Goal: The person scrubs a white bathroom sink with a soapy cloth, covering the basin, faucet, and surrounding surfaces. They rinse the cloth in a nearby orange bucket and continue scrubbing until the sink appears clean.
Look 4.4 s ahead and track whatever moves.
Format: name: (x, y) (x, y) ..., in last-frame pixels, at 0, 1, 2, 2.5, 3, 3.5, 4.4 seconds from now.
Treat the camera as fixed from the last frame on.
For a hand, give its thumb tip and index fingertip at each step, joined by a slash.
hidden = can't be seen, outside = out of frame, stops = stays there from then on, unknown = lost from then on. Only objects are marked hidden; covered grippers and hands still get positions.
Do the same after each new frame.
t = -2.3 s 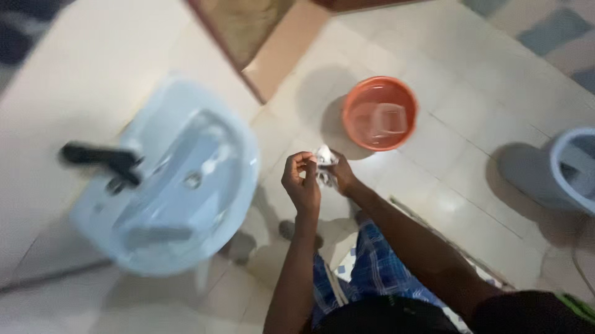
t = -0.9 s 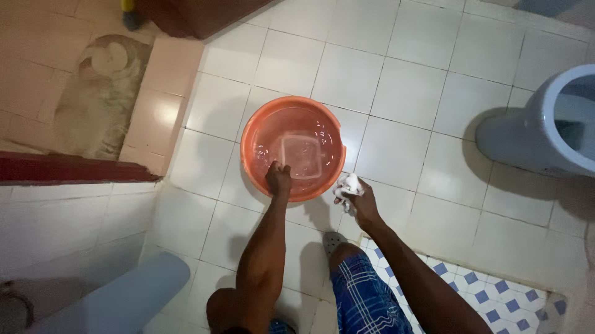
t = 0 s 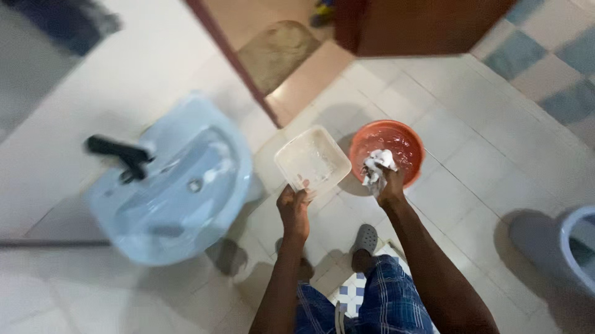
white soapy cloth: (377, 168) (333, 132) (324, 81) (338, 138) (321, 87) (340, 57) (350, 64)
translucent square plastic container: (312, 162) (317, 156) (317, 156) (318, 157) (303, 153) (307, 162) (309, 161)
left hand: (306, 188)/(305, 182) (309, 166)/(298, 180) (306, 173)/(300, 187) (314, 169)/(302, 183) (294, 170)/(290, 185) (297, 178)/(294, 192) (299, 178)/(295, 191)
right hand: (370, 163)/(374, 155) (332, 132)/(328, 130) (323, 88)/(318, 83) (335, 141)/(332, 128) (313, 97)/(312, 90) (349, 66)/(338, 60) (364, 69)/(354, 71)

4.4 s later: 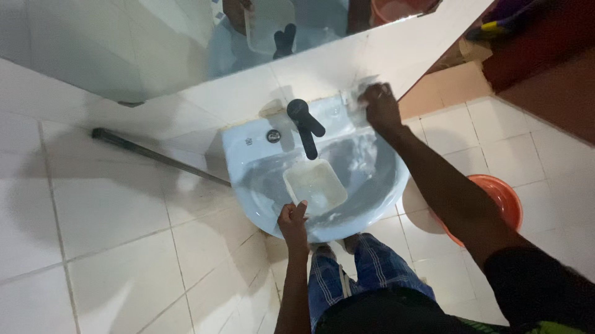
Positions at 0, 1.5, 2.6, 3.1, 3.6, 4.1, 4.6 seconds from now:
white soapy cloth: (359, 95) (363, 162) (320, 188) (336, 160) (356, 123) (380, 101) (347, 101)
translucent square plastic container: (314, 186) (299, 197) (276, 213) (262, 203) (290, 201) (314, 199) (316, 195)
left hand: (304, 202)/(299, 214) (288, 212)/(283, 226) (266, 223)/(256, 233) (250, 222)/(245, 223) (277, 218)/(270, 216) (299, 213)/(293, 213) (302, 212)/(296, 215)
right hand: (372, 101)/(362, 102) (360, 175)/(354, 167) (319, 202)/(316, 193) (289, 222)/(283, 212) (361, 129)/(359, 125) (383, 110)/(380, 102) (339, 125)/(337, 107)

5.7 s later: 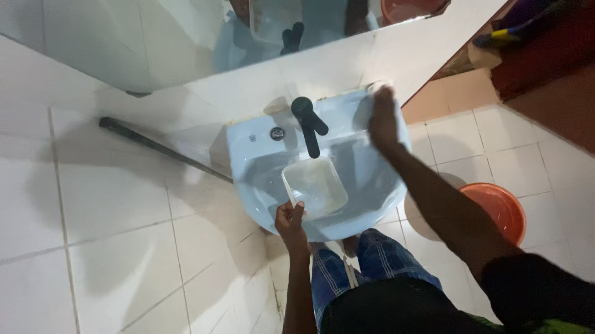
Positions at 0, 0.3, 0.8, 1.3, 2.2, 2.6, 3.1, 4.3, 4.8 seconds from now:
white soapy cloth: (378, 90) (321, 108) (347, 120) (380, 90) (370, 96) (363, 100) (349, 160) (338, 155) (378, 146)
translucent square plastic container: (314, 187) (315, 188) (319, 187) (324, 185) (325, 189) (320, 188) (328, 186) (300, 196) (306, 197)
left hand: (300, 204)/(296, 205) (302, 204)/(297, 204) (304, 203)/(298, 205) (309, 201)/(304, 201) (310, 204)/(305, 206) (308, 204)/(302, 207) (337, 195)/(318, 194) (288, 208)/(278, 210) (293, 209)/(284, 212)
right hand: (379, 107)/(373, 90) (323, 134)/(313, 114) (359, 122)/(350, 118) (378, 118)/(376, 96) (345, 125)/(354, 100) (355, 130)/(351, 106) (350, 185)/(342, 169) (337, 165)/(337, 150) (381, 162)/(382, 156)

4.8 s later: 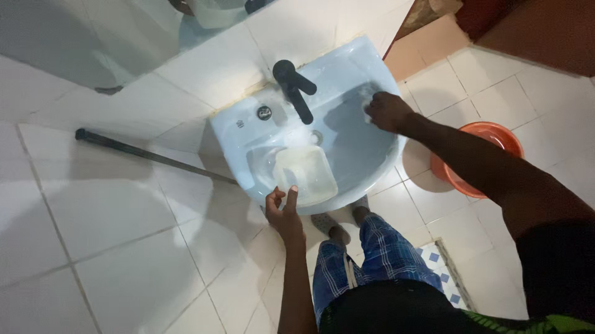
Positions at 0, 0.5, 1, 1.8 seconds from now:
white soapy cloth: (369, 108) (329, 164) (338, 149) (353, 125)
translucent square plastic container: (305, 175) (293, 186) (296, 172) (278, 172)
left hand: (294, 190)/(286, 196) (282, 200)/(272, 206) (310, 190)/(290, 189) (274, 190)/(260, 194)
right hand: (376, 123)/(376, 117) (333, 176)/(331, 172) (312, 165)/(315, 165) (356, 143)/(345, 126)

